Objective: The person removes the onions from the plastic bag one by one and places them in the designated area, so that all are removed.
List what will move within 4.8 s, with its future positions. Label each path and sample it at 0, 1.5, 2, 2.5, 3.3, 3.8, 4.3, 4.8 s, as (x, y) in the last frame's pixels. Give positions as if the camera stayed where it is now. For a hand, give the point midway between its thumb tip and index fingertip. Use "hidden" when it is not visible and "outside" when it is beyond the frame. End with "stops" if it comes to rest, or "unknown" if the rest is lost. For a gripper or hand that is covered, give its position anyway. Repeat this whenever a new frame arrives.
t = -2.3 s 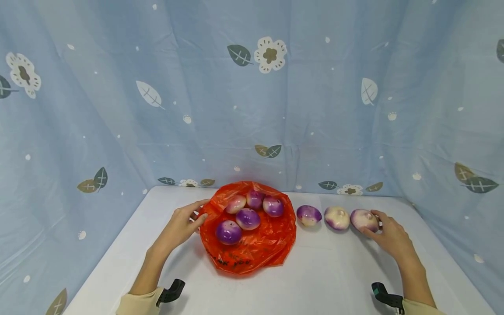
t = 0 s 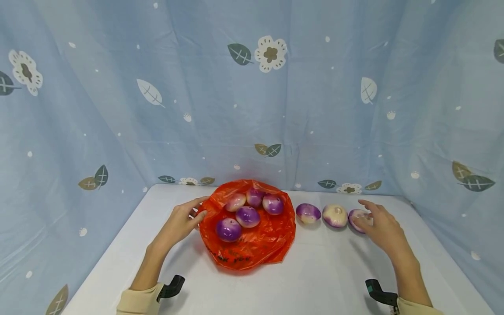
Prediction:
right hand: (356, 212) (319, 216) (294, 216) (278, 214) (250, 217) stops

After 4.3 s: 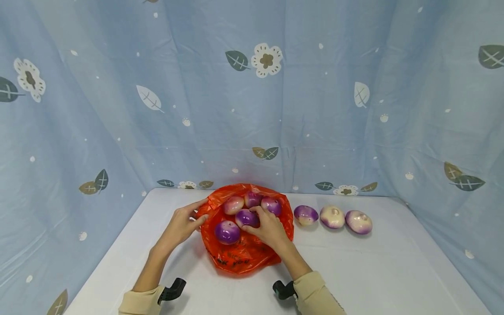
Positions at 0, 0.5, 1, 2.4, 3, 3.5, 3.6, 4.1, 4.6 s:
glossy purple onion: (247, 220) (247, 220) (248, 221) (269, 213) (288, 211) (303, 212) (307, 212) (334, 206) (348, 204)
right hand: (244, 220) (245, 218) (246, 220) (269, 215) (288, 214) (304, 215) (309, 215) (338, 208) (352, 206)

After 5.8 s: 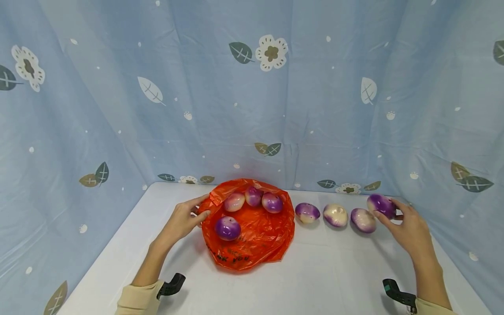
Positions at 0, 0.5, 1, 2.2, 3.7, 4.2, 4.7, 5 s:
glossy purple onion: (381, 207) (388, 216) (386, 221) (387, 224) stops
right hand: (384, 209) (393, 218) (393, 222) (395, 224) (378, 210) (348, 210) (325, 215) (313, 220)

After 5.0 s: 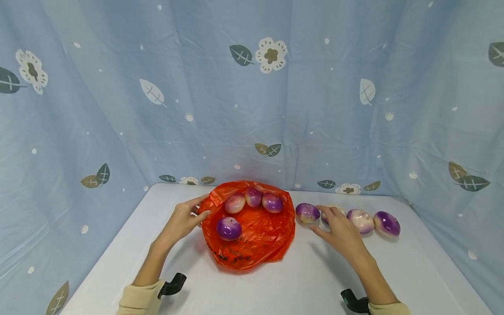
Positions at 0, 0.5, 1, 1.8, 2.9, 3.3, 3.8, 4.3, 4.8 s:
glossy purple onion: (229, 229) (229, 229) (229, 229) (229, 229) (229, 228) (230, 229) (234, 229) (242, 227) (250, 226)
right hand: (314, 219) (287, 220) (261, 228) (231, 231) (226, 230) (226, 230) (231, 230) (239, 231) (248, 230)

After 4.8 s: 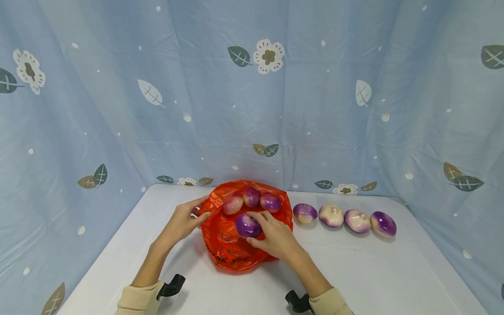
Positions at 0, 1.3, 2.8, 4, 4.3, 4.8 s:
glossy purple onion: (248, 226) (279, 224) (304, 234) (306, 235) stops
right hand: (246, 230) (277, 227) (302, 237) (306, 237) (306, 236) (307, 229)

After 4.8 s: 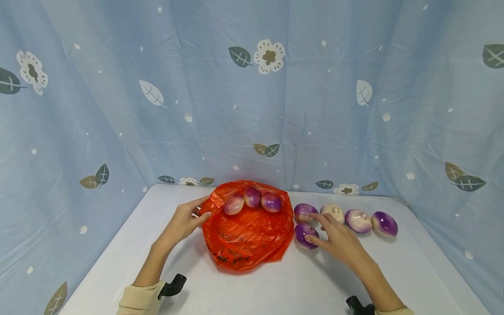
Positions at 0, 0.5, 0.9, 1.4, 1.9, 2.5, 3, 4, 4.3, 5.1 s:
right hand: (308, 229) (299, 223) (285, 217) (271, 213) (267, 209) (266, 203) stops

